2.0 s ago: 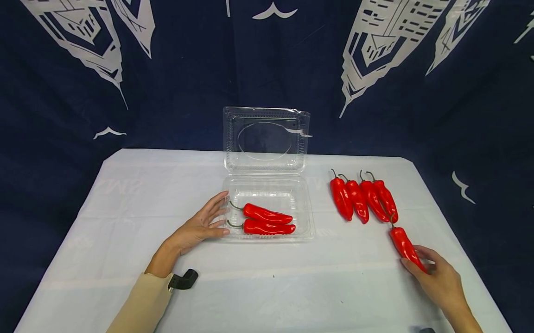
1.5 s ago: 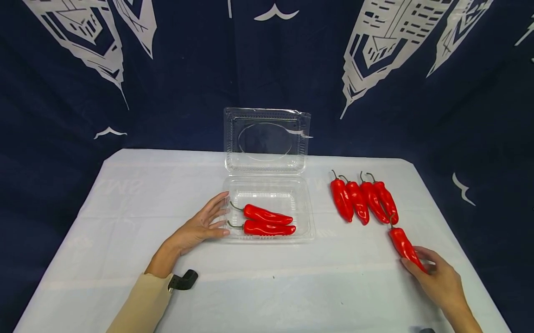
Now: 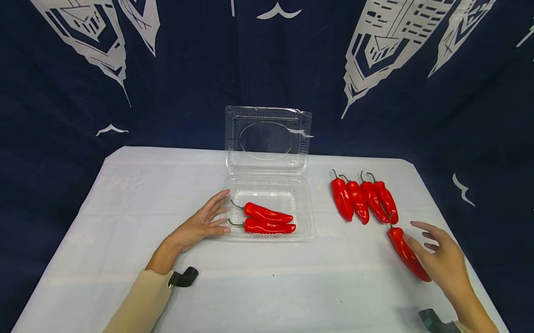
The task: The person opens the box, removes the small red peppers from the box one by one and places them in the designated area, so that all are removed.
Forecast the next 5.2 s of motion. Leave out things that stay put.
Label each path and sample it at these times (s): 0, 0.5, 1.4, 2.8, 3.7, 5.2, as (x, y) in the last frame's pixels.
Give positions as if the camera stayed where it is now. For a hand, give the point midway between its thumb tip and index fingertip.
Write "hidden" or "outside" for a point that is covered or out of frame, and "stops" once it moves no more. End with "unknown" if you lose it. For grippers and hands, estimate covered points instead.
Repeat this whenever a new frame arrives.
right hand: (415, 230) (389, 219) (359, 209) (305, 200) (284, 200) (273, 216)

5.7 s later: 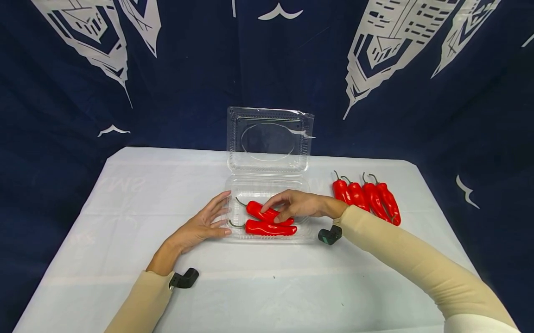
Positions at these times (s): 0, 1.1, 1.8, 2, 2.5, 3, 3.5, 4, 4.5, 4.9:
red pepper: (268, 215) (269, 213) (271, 206) (273, 203) (279, 202) (285, 200) (295, 199) (305, 200) (315, 202) (328, 205)
right hand: (274, 218) (274, 215) (276, 208) (278, 205) (286, 202) (292, 201) (302, 200) (312, 201) (323, 203) (334, 206)

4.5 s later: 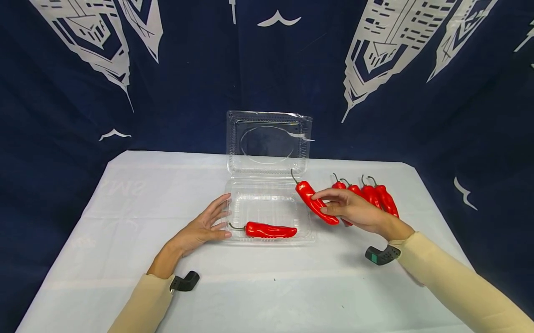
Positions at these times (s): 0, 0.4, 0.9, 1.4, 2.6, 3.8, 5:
red pepper: (315, 203) (327, 207) (339, 213) (353, 225) (391, 252) (385, 258) (389, 256)
right hand: (322, 205) (333, 207) (348, 214) (362, 226) (394, 252) (387, 258) (389, 263)

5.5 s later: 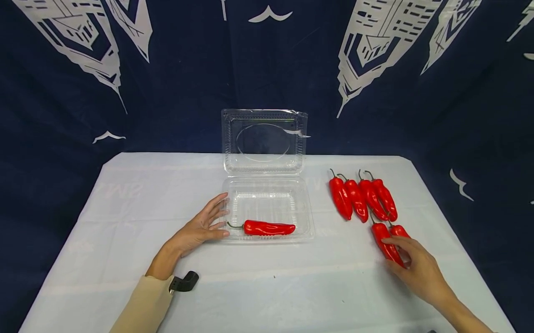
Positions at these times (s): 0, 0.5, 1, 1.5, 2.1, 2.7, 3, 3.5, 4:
right hand: (389, 255) (377, 242) (358, 226) (338, 215) (312, 212) (290, 212) (281, 216) (271, 223) (268, 226)

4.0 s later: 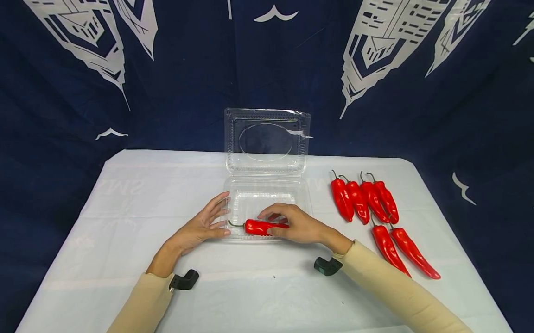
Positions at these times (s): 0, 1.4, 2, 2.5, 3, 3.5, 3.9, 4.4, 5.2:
red pepper: (268, 228) (269, 228) (268, 227) (271, 217) (286, 207) (310, 206) (330, 211) (346, 229) (359, 248)
right hand: (270, 226) (268, 230) (265, 228) (271, 219) (288, 208) (310, 206) (330, 209) (346, 226) (358, 244)

